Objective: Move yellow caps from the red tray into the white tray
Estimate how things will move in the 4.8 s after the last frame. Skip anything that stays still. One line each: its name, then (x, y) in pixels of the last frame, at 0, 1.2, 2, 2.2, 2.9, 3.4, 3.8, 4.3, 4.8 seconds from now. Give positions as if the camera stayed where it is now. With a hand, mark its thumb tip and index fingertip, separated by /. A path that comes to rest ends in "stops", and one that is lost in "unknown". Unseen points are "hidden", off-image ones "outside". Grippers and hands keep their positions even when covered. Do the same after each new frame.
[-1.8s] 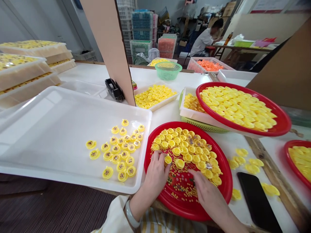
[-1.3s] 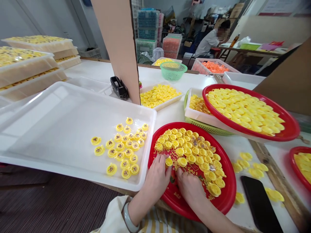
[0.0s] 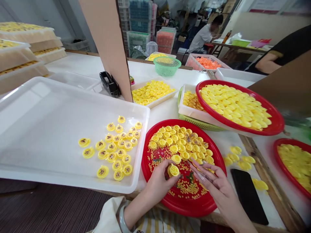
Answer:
yellow plastic cap: (174, 170) (185, 181) (178, 174) (177, 177) (180, 179) (171, 183) (163, 186) (78, 157) (94, 166)
left hand: (178, 175)/(176, 165) (195, 189)/(190, 177) (178, 181)/(179, 170) (176, 186)/(180, 171) (184, 195)/(184, 170) unknown
right hand: (202, 174)/(203, 168) (198, 171)/(194, 157) (186, 181)/(186, 177) (181, 180)/(183, 171) (184, 183)/(185, 176) unknown

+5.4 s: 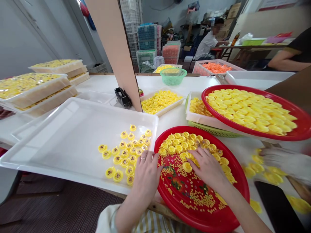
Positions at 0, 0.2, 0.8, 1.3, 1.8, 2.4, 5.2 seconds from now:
yellow plastic cap: (162, 152) (162, 152) (171, 164) (174, 167) (179, 174) (185, 180) (185, 177)
left hand: (159, 163)/(158, 156) (166, 158)/(163, 149) (171, 167)/(167, 160) (178, 169)/(173, 160) (178, 176)/(179, 170) (187, 185)/(184, 174) (177, 169)/(185, 168)
right hand: (189, 157)/(187, 153) (199, 168)/(196, 162) (221, 165)/(217, 160) (199, 148)/(201, 146) (210, 156)/(209, 152) (210, 179)/(205, 176) (211, 186)/(225, 169)

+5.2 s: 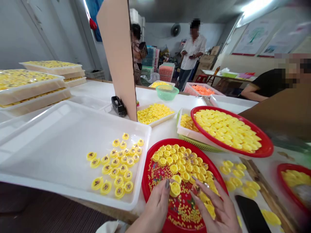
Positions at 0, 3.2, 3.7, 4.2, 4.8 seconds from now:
yellow plastic cap: (175, 189) (155, 192) (98, 143) (100, 143) (100, 143)
yellow plastic cap: (162, 162) (162, 162) (162, 162) (162, 162) (166, 170)
yellow plastic cap: (176, 179) (176, 179) (176, 179) (176, 179) (181, 195)
left hand: (167, 180)/(175, 180) (151, 186)/(155, 179) (105, 140)/(100, 141) (153, 184)/(158, 179) (173, 174)/(174, 166)
right hand: (198, 197)/(210, 181) (164, 208)/(162, 187) (188, 175)/(186, 165) (183, 176)/(178, 168) (185, 196)/(183, 193)

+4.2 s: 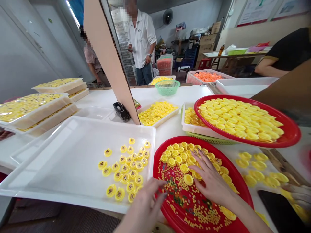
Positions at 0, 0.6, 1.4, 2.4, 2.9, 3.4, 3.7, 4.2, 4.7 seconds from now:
yellow plastic cap: (171, 162) (176, 170) (184, 185) (179, 188) (181, 190) stops
yellow plastic cap: (189, 179) (194, 196) (200, 185) hidden hidden hidden hidden hidden hidden
left hand: (162, 190)/(167, 183) (184, 174)/(184, 165) (186, 191)/(185, 181) (178, 194)/(179, 181) (187, 198)/(180, 187) (185, 198)/(180, 186) (186, 199)/(181, 187) (193, 200)/(184, 186) (192, 197)/(182, 186)
right hand: (194, 176)/(188, 167) (200, 197)/(197, 193) (202, 189)/(198, 179) (303, 154)/outside (197, 159)/(200, 154) (193, 156)/(195, 154) (192, 156)/(196, 158) (204, 173)/(202, 170) (204, 182)/(204, 177)

